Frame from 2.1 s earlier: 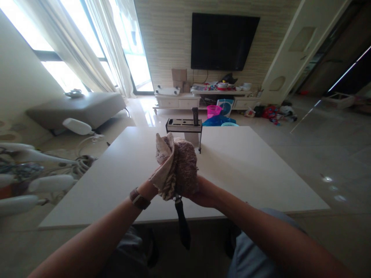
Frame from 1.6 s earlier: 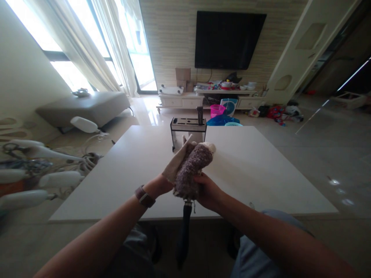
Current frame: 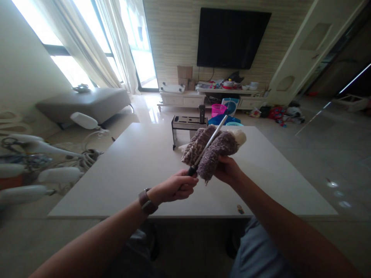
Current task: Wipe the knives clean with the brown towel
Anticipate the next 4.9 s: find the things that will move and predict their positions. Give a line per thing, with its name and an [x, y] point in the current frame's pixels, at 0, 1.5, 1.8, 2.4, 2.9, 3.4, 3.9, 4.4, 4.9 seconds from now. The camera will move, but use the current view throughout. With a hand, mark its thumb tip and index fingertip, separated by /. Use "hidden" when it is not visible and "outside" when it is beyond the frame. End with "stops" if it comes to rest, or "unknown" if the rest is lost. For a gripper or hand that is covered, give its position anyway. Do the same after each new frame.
brown and cream towel: [212, 148] [205, 157] [220, 142] [239, 130] [205, 154] [222, 141] [235, 136] [216, 144] [206, 154]
black-handled honing steel: [201, 157] [196, 171] [202, 162] [201, 153] [197, 169] [204, 160] [201, 161] [196, 164] [197, 166]
left hand: [199, 181]/[189, 180] [199, 185]/[198, 184] [202, 180]/[191, 180] [197, 168]/[193, 176] [196, 175]/[192, 179] [201, 174]/[195, 178] [195, 177]/[190, 178] [198, 179]/[192, 179] [197, 180]/[198, 180]
right hand: [214, 155]/[211, 150] [198, 162]/[203, 147] [214, 143]/[216, 135] [234, 132]/[234, 128] [199, 159]/[202, 147] [218, 140]/[220, 136] [230, 134]/[230, 131] [211, 151]/[212, 141] [199, 161]/[204, 147]

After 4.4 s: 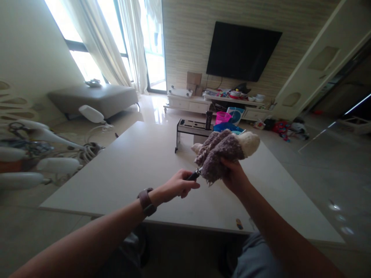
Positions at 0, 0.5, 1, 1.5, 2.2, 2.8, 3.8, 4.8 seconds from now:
brown and cream towel: [222, 153] [210, 162] [230, 150] [243, 147] [208, 163] [214, 162] [230, 151] [241, 148]
black-handled honing steel: [199, 171] [200, 173] [205, 168] [206, 169] [198, 175] [199, 173] [205, 166] [205, 166]
left hand: [199, 187]/[194, 186] [199, 188]/[199, 188] [198, 185]/[191, 187] [199, 184]/[195, 188] [195, 184]/[193, 188] [199, 177]/[196, 183] [194, 173]/[192, 179] [192, 174]/[191, 180]
right hand: [217, 160]/[218, 150] [203, 168]/[208, 154] [225, 150]/[228, 145] [238, 143]/[237, 140] [201, 168]/[206, 156] [208, 161]/[211, 157] [225, 151]/[227, 146] [235, 147]/[237, 141]

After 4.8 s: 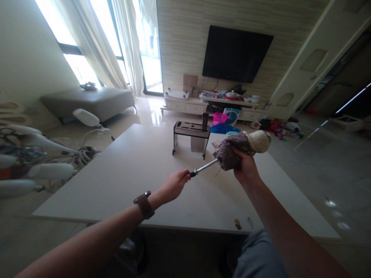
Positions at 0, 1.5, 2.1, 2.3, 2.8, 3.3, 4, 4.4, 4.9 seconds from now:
brown and cream towel: [237, 148] [204, 167] stops
black-handled honing steel: [202, 168] [193, 178] stops
right hand: [231, 147]/[233, 141] [199, 168]/[203, 159] stops

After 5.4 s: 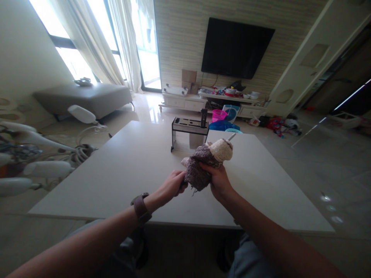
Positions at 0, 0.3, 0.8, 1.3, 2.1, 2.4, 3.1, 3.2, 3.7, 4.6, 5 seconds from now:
brown and cream towel: [205, 162] [217, 154] [240, 144] [204, 163] [202, 164] [201, 164] [201, 164] [201, 164] [201, 164] [203, 163] [231, 148]
black-handled honing steel: [193, 175] [197, 170] [203, 168] [194, 173] [191, 174] [191, 174] [191, 174] [191, 174] [191, 174] [192, 174] [203, 168]
left hand: [190, 173]/[186, 183] [194, 172]/[192, 183] [195, 176]/[192, 187] [193, 182]/[191, 186] [189, 184]/[186, 186] [188, 184]/[186, 186] [186, 185]/[185, 186] [186, 186]/[186, 186] [186, 186]/[186, 186] [192, 183]/[189, 186] [196, 184]/[196, 186]
right hand: [199, 163]/[203, 155] [212, 153]/[214, 148] [234, 141]/[233, 138] [200, 162]/[203, 156] [197, 164]/[200, 158] [197, 165]/[199, 158] [196, 165]/[198, 159] [196, 165]/[198, 159] [197, 165]/[199, 159] [199, 163]/[203, 157] [228, 144]/[228, 141]

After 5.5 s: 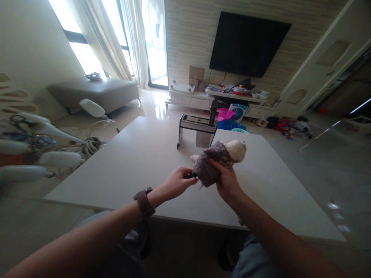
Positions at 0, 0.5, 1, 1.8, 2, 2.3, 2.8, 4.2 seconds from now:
brown and cream towel: [214, 161] [219, 158] [255, 144] [211, 163] [211, 163] [228, 153] [251, 146] [213, 163]
black-handled honing steel: [196, 174] [200, 173] [211, 168] [200, 177] [200, 175] [206, 168] [209, 169] [202, 172]
left hand: [196, 180]/[195, 185] [201, 179]/[200, 181] [206, 181]/[201, 186] [199, 182]/[195, 188] [197, 184]/[194, 186] [201, 184]/[195, 186] [206, 181]/[201, 183] [200, 175]/[192, 182]
right hand: [209, 160]/[212, 155] [212, 158]/[217, 151] [250, 139]/[248, 137] [205, 165]/[208, 155] [206, 164]/[210, 156] [222, 151]/[223, 147] [246, 141]/[246, 139] [208, 165]/[211, 158]

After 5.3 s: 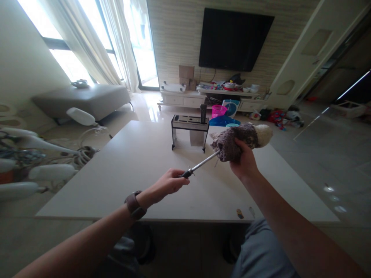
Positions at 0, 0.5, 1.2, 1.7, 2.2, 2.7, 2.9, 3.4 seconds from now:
brown and cream towel: [238, 141] [204, 159] stops
black-handled honing steel: [198, 165] [193, 175] stops
right hand: [232, 139]/[232, 135] [199, 164]/[204, 152] [198, 163]/[202, 153] stops

